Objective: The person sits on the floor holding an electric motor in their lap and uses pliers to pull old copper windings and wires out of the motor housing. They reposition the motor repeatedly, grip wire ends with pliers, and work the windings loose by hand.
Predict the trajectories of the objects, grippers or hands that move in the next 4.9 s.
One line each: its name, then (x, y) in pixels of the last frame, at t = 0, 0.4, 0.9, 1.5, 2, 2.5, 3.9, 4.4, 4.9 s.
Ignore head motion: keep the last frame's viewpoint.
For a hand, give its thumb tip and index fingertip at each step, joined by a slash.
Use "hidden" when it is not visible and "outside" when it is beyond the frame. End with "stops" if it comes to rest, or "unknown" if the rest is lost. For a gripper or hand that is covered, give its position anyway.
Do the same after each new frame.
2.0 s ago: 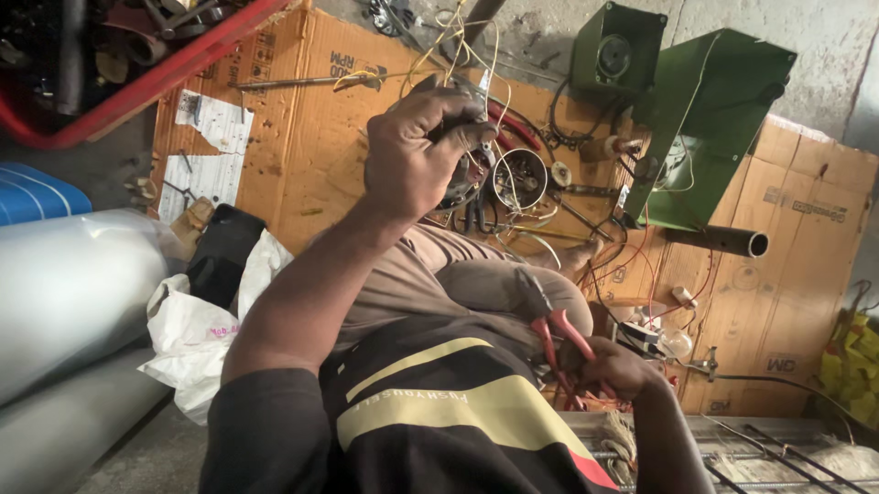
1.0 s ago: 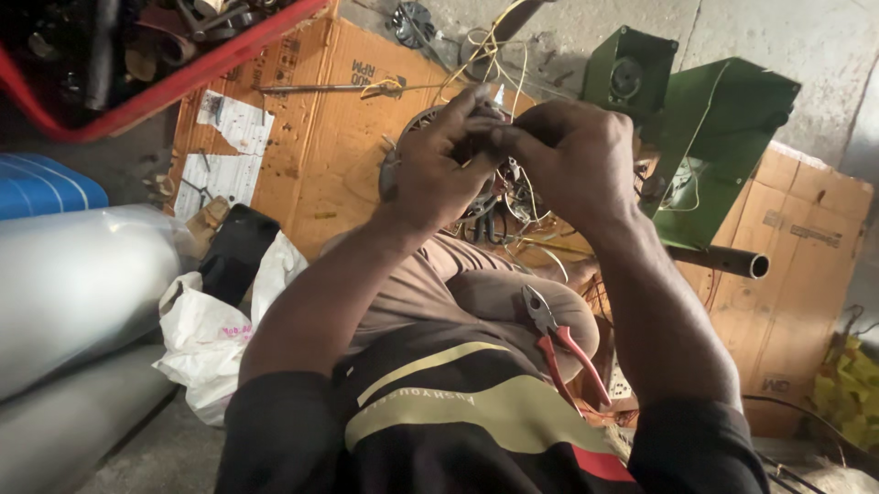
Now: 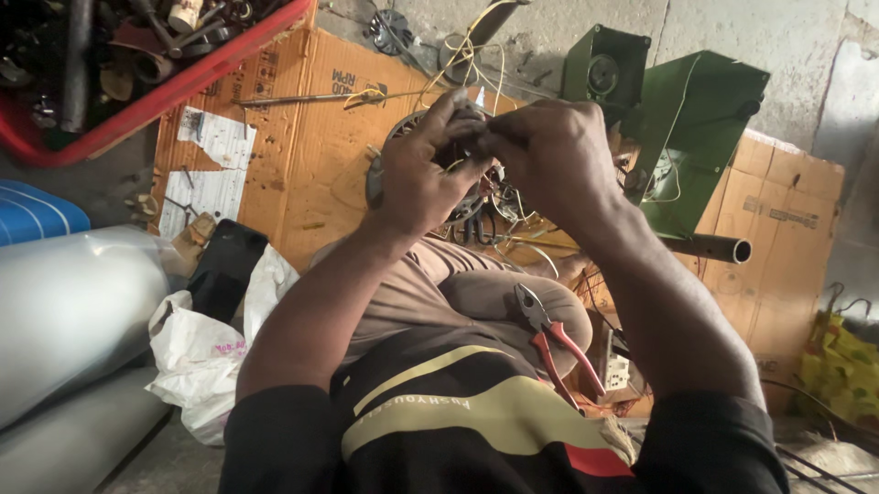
left hand: (494, 156)/(465, 82) (479, 144)/(465, 82) (471, 151)/(454, 97) (471, 154)/(447, 95) (471, 159)/(450, 97) (466, 154)/(448, 93) (465, 163)/(470, 132) (461, 158)/(466, 142) (480, 169)/(455, 148)
right hand: (491, 141)/(490, 124) (482, 127)/(503, 112) (478, 142)/(486, 118) (485, 148)/(469, 121) (482, 150)/(468, 127) (468, 141)/(487, 129) (485, 180)/(499, 191) (504, 202)/(504, 189) (525, 194)/(530, 183)

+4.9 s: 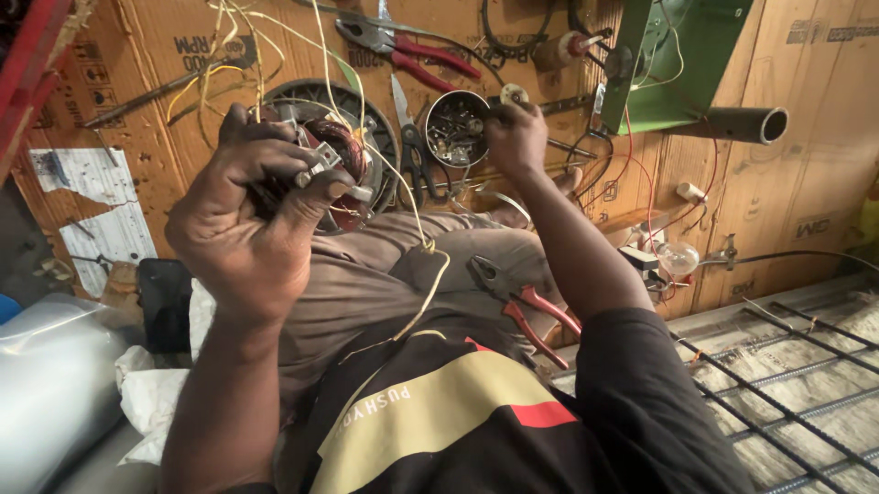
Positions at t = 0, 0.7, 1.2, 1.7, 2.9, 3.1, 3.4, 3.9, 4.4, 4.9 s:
electric motor with copper windings and wires: (321, 165) (322, 165) (322, 161) (322, 160) (333, 161) (329, 155) (340, 148) (335, 154) (336, 150) (327, 160)
small metal screw: hidden hidden hidden hidden (499, 90) (416, 130) (343, 111) hidden hidden hidden
left hand: (342, 187)/(300, 167) (341, 181)/(293, 172) (331, 176)/(288, 178) (327, 173)/(286, 174) (299, 139)/(287, 118) (281, 121)/(290, 97) (282, 102)/(300, 77) (286, 108)/(311, 87) (292, 100)/(308, 79) (266, 125)/(282, 110)
right hand: (484, 115)/(489, 97) (491, 128)/(488, 112) (446, 140)/(453, 111) (434, 131)/(445, 119) (522, 95)/(505, 74) (446, 126)/(428, 105) (362, 124)/(360, 113) (340, 125)/(346, 116) (337, 128)/(345, 104) (516, 94)/(509, 85)

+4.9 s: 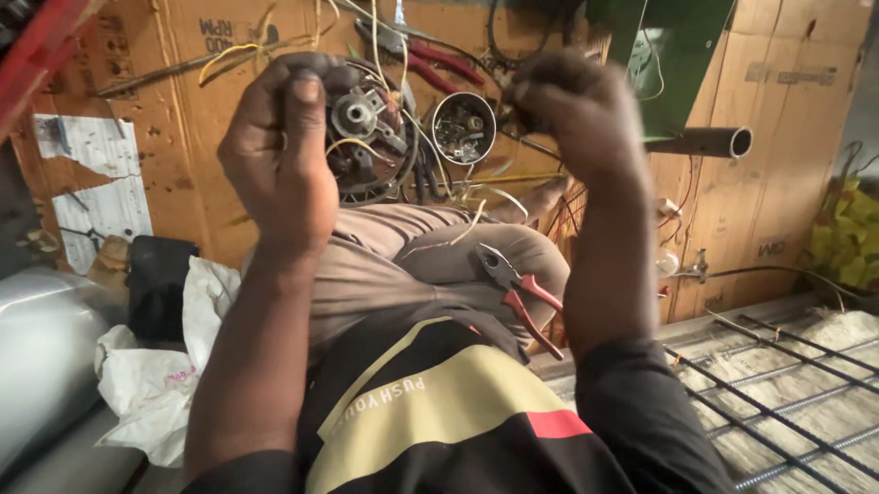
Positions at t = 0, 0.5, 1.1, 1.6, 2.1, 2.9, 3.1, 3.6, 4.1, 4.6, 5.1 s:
left hand: (307, 82)/(322, 71) (285, 90)/(297, 77) (290, 117)/(283, 86) (281, 120)/(281, 94) (277, 119)/(274, 94) (280, 122)/(289, 109) (272, 120)/(273, 105) (285, 122)/(287, 105) (311, 124)/(302, 95) (314, 121)/(304, 92) (316, 113)/(317, 85)
right hand: (526, 87)/(520, 80) (496, 138)/(489, 129) (421, 192)/(426, 148) (409, 189)/(421, 146) (427, 178)/(449, 154) (397, 209)/(424, 153) (397, 213)/(419, 156) (485, 171)/(482, 156) (478, 156)/(474, 141) (454, 170)/(471, 163) (485, 175)/(486, 170)

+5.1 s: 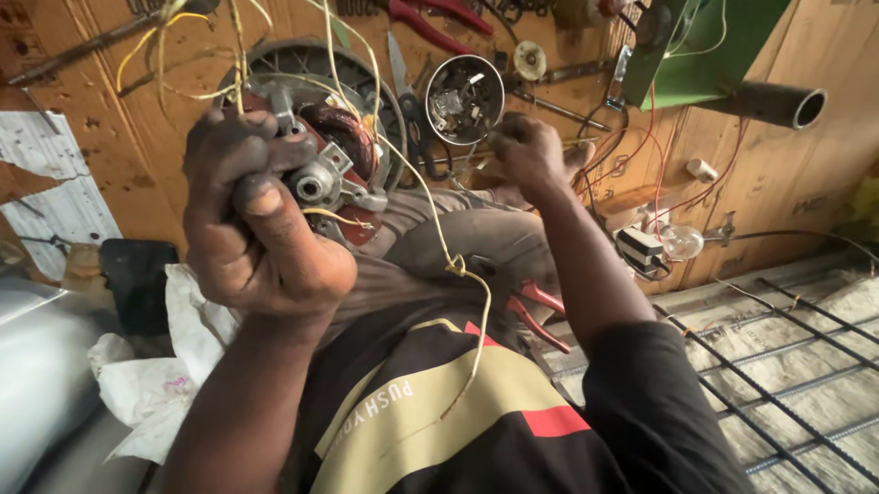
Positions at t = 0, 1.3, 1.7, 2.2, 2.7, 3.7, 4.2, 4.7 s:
electric motor with copper windings and wires: (324, 162) (335, 119) (354, 116) (354, 129) (355, 126) (359, 114) stops
left hand: (256, 180)/(254, 138) (262, 106)/(273, 70) (289, 87)/(303, 60) (294, 100)/(303, 68) (294, 99)/(307, 67) (290, 96)/(301, 60) (284, 96)/(288, 54) (277, 108)/(292, 70)
right hand: (492, 136)/(493, 128) (555, 147)/(545, 115) (384, 137)/(353, 103) (374, 146)/(330, 132) (346, 153)/(333, 122) (369, 144)/(336, 94) (357, 142)/(331, 93) (352, 125)/(346, 90)

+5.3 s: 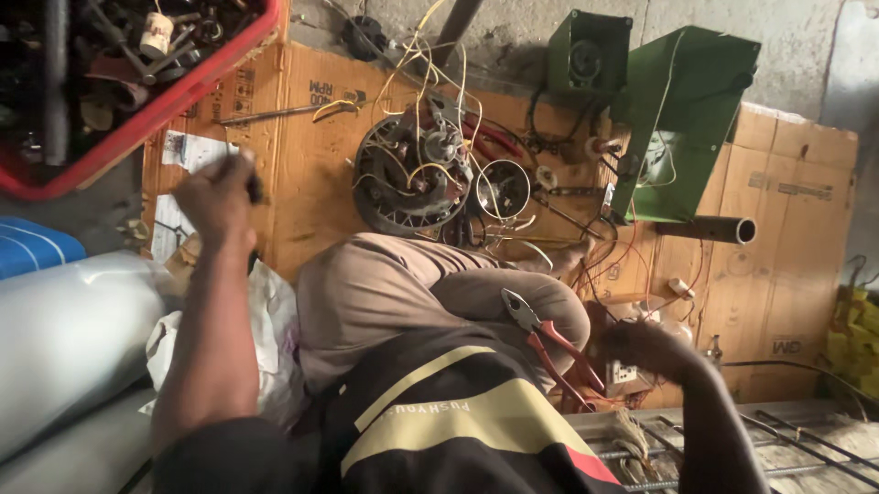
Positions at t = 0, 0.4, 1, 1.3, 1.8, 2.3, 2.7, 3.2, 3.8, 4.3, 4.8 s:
red-handled combination pliers: (538, 332) (541, 333) (590, 207) (551, 171) (521, 141) (525, 138) (523, 157) (506, 205) (608, 247) (568, 236) (576, 227)
electric motor with copper windings and wires: (434, 154) (434, 154) (437, 155) (440, 161) (433, 160) (442, 163) (438, 154) (444, 143) (431, 148) (421, 157) (461, 140)
left hand: (249, 137)/(250, 148) (273, 152)/(278, 170) (476, 153)/(450, 118) (455, 160)/(454, 141) (450, 169)/(457, 133) (438, 212)/(459, 114) (464, 186)/(429, 107) (472, 175)/(414, 116) (354, 208)/(339, 185) (441, 217)/(404, 126) (463, 193)/(445, 98)
right hand: (594, 349)/(597, 352) (568, 370)/(574, 388) (561, 283)/(555, 247) (546, 211)/(550, 193) (530, 194)/(542, 176) (553, 178)/(563, 170) (561, 192)/(562, 192) (513, 271)/(520, 243) (574, 327)/(568, 301) (546, 328)/(541, 310) (530, 297)/(529, 282)

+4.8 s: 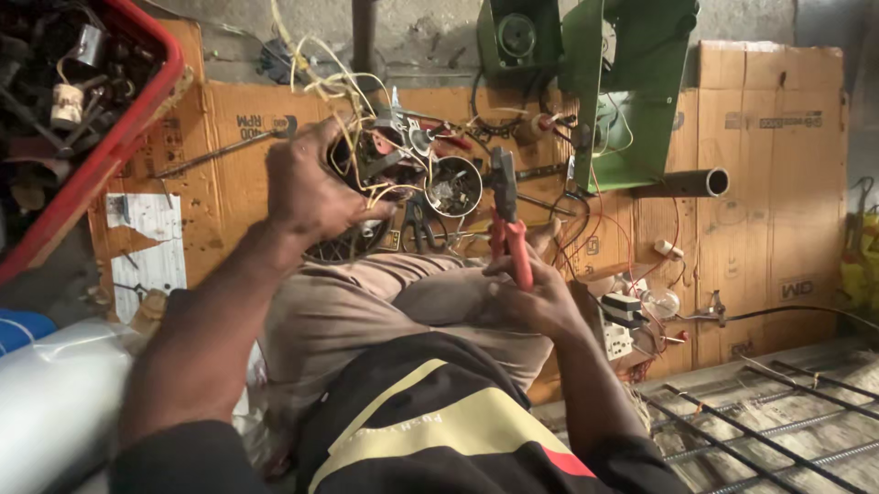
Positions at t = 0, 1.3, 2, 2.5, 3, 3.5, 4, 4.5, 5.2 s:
red-handled combination pliers: (508, 222) (451, 212) (462, 214) (469, 213) (456, 183) (457, 207) (461, 219) (479, 213) (455, 188)
electric motor with copper windings and wires: (385, 151) (369, 168) (379, 174) (381, 179) (355, 168) (365, 162) (381, 165) (397, 174) (384, 146)
left hand: (397, 204)/(354, 113) (370, 207)/(349, 140) (373, 205)/(358, 150) (367, 201)/(365, 145) (363, 208)/(332, 113) (351, 219)/(351, 116) (354, 199)/(346, 139) (371, 130)/(366, 124) (363, 200)/(337, 135)
right hand: (497, 293)/(495, 276) (443, 271)/(432, 255) (448, 272)/(441, 259) (464, 272)/(466, 268) (455, 241)/(457, 200) (445, 248)/(434, 191) (451, 264)/(442, 215) (505, 279)/(494, 280) (427, 221)/(429, 181)

